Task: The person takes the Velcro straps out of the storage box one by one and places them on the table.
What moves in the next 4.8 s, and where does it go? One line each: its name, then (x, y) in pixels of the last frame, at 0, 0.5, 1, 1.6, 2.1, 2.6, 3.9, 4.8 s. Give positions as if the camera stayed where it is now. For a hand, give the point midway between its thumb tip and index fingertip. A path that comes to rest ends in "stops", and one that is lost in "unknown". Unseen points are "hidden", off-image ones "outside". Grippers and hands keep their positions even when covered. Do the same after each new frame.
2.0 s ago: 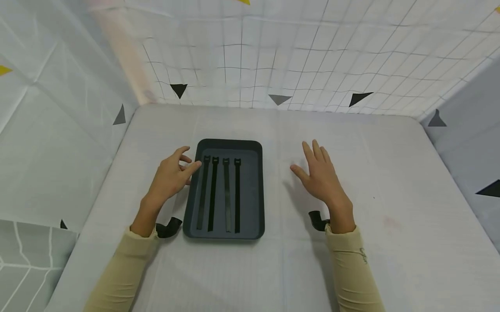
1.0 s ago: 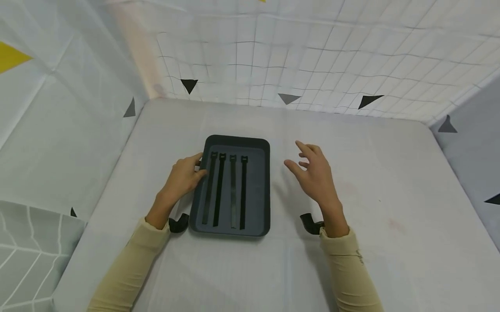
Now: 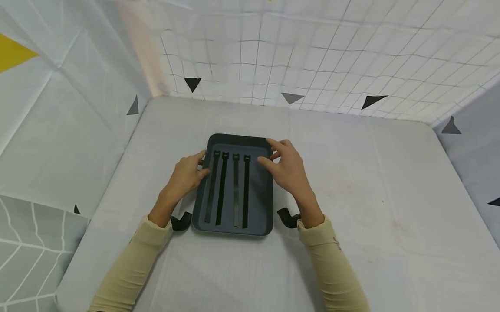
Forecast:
right hand: (267, 149) (261, 148) (253, 146) (250, 149) (250, 152) (253, 152) (250, 160) (252, 151)

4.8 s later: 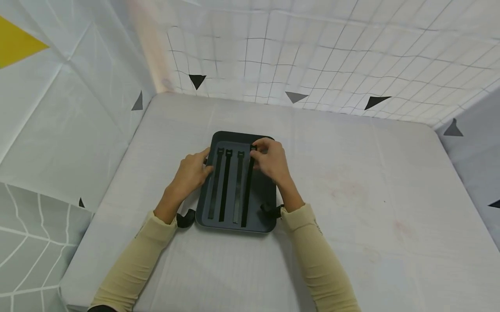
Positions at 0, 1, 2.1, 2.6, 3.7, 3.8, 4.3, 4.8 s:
black Velcro strap: (248, 186) (263, 186) (285, 189) (294, 193) stops
right hand: (256, 149) (268, 144) (290, 146) (298, 150) (304, 157) (303, 158) (303, 160) (305, 162)

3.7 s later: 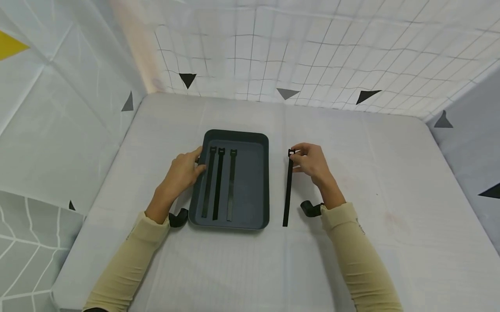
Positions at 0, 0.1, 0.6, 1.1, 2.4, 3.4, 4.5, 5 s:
right hand: (296, 153) (295, 154) (295, 156) (298, 158) (301, 149) (289, 142) (261, 142) (251, 143)

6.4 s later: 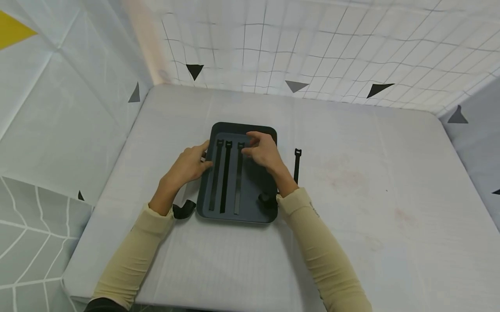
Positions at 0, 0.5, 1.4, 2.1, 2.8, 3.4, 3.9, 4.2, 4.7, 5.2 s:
dark gray Velcro strap: (238, 179) (238, 179) (239, 178) (238, 178) (237, 175) (238, 174) (239, 173) (240, 170) (246, 165) (252, 168)
right hand: (249, 142) (247, 143) (245, 147) (245, 148) (248, 141) (250, 140) (250, 142) (251, 139) (255, 136) (261, 135)

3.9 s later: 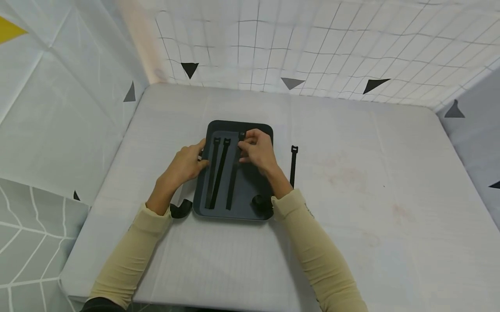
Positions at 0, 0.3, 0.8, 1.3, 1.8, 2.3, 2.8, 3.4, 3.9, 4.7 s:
dark gray Velcro strap: (234, 171) (235, 168) (241, 163) (247, 166) (254, 169) (261, 171) (267, 172) (274, 174) (284, 175) (295, 179)
right hand: (245, 140) (246, 137) (250, 133) (256, 133) (262, 134) (269, 135) (275, 137) (283, 139) (292, 141) (303, 145)

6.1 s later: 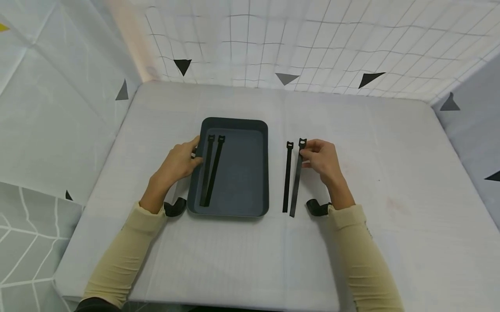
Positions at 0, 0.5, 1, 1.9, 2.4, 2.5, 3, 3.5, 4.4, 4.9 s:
right hand: (307, 150) (307, 152) (307, 153) (309, 154) (309, 144) (308, 141) (303, 133) (294, 130) (274, 129) (266, 130)

